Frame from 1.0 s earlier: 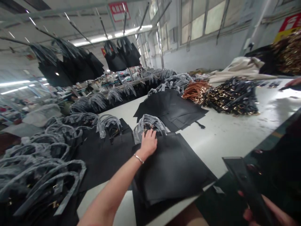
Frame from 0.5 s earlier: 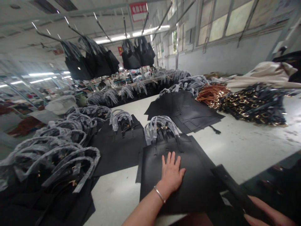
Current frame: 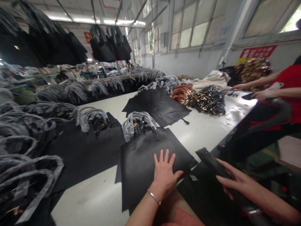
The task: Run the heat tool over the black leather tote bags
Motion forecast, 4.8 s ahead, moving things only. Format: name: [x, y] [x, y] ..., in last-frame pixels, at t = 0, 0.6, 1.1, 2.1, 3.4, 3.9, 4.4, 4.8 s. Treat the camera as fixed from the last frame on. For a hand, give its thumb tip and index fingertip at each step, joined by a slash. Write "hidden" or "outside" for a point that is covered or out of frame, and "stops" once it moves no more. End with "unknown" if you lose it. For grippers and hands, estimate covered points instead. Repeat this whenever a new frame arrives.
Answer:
black heat tool with hose: [221, 175] [217, 174] [210, 164] [223, 168] hidden hidden [224, 171] [215, 165]
right hand: [215, 175]/[212, 159] [203, 166]/[204, 167] [202, 159]/[203, 163] [210, 159]/[205, 158] unknown

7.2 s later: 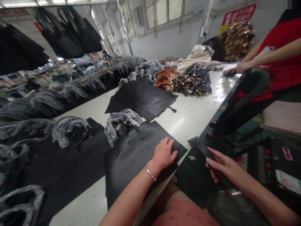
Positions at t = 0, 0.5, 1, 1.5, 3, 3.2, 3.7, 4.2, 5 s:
black heat tool with hose: [214, 164] [215, 171] [207, 159] [200, 163] [198, 164] [192, 158] [213, 159] [215, 165] [215, 169]
left hand: [175, 151]/[173, 144] [174, 149]/[176, 144] [170, 150]/[176, 139] [172, 147]/[174, 147] [163, 137]/[165, 140] [164, 138]/[166, 139] [178, 145]/[176, 143] unknown
right hand: [205, 158]/[205, 147] [207, 165]/[205, 153] [197, 152]/[193, 144] [191, 156]/[187, 147] [187, 158]/[184, 150] [182, 148]/[180, 143] [204, 152]/[204, 144] [206, 157]/[205, 148] [208, 163]/[206, 154]

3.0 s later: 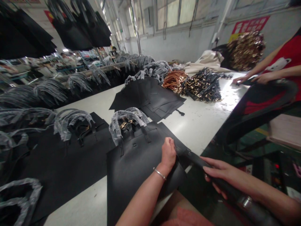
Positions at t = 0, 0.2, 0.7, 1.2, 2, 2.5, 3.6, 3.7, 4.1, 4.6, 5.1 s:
black heat tool with hose: [212, 173] [206, 166] [229, 170] [230, 177] [231, 181] [222, 167] [235, 179] [235, 179] [236, 179] [236, 181] [230, 179]
left hand: [172, 140]/[174, 144] [173, 141]/[174, 142] [186, 150]/[184, 147] unknown
right hand: [201, 166]/[195, 156] [195, 155]/[190, 149] [219, 161]/[217, 152] [222, 166]/[218, 157] [226, 174]/[218, 162] [213, 158]/[209, 150] [228, 167]/[223, 159] [228, 167]/[223, 159] [229, 169]/[224, 160] [228, 169]/[223, 161] [224, 170]/[220, 161]

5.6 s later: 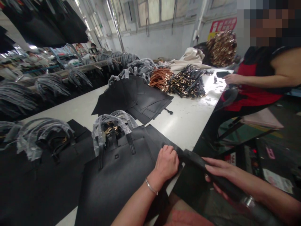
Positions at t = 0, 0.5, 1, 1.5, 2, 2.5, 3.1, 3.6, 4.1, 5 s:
black heat tool with hose: [215, 175] [212, 170] [195, 157] [185, 152] [161, 128] [161, 127] [159, 138] [161, 137] [163, 137] [163, 133]
stack of black leather tote bags: [123, 175] [121, 176] [114, 181] [118, 190] [105, 176] stops
left hand: [177, 155]/[176, 159] [175, 155]/[175, 157] [172, 155]/[174, 152] [153, 161]/[148, 150] [149, 144]/[143, 136] [150, 142]/[144, 136] [148, 147]/[146, 144] [146, 146]/[145, 145] [146, 145]/[143, 139] [145, 144]/[144, 139]
right hand: [202, 164]/[196, 157] [201, 160]/[196, 153] [186, 151]/[181, 145] [170, 144]/[170, 143] [150, 123]/[154, 127] [150, 123]/[153, 126] [146, 135]/[151, 138] [148, 133]/[152, 136] [152, 131]/[154, 134] [152, 128]/[155, 130]

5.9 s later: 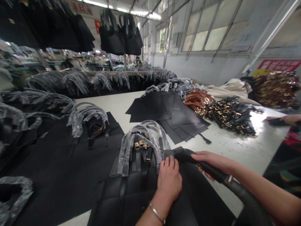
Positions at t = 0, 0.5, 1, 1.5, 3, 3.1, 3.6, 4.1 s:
black heat tool with hose: [205, 166] [210, 163] [201, 155] [227, 208] [220, 207] [224, 213] [217, 219] [191, 222]
stack of black leather tote bags: [145, 195] [145, 195] [145, 195] [157, 214] [165, 223] outside outside outside
left hand: [179, 172]/[177, 159] [178, 172]/[178, 160] [178, 171]/[178, 159] [166, 176]/[173, 174] [193, 225]/[191, 206] outside/[193, 215] outside/[195, 219] outside
right hand: [189, 154]/[190, 159] [195, 149]/[196, 154] [190, 144]/[191, 149] [208, 190]/[200, 185] [198, 192]/[192, 186] [201, 194]/[194, 189] [197, 205]/[188, 186] [170, 217]/[163, 194]

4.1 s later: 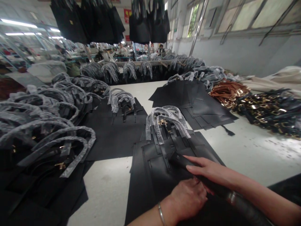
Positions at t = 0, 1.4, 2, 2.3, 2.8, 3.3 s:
black heat tool with hose: [201, 175] [213, 172] [198, 195] [190, 182] [180, 167] [182, 177]
stack of black leather tote bags: [175, 175] [181, 171] [187, 173] [186, 164] [196, 156] [196, 156]
left hand: [208, 200]/[207, 196] [201, 181]/[209, 171] [165, 171]/[166, 169] [166, 164]/[162, 167] unknown
right hand: [185, 167]/[180, 158] [209, 179]/[206, 158] [190, 197]/[183, 171] [189, 196]/[185, 167] [186, 187]/[182, 166] [187, 197]/[185, 166]

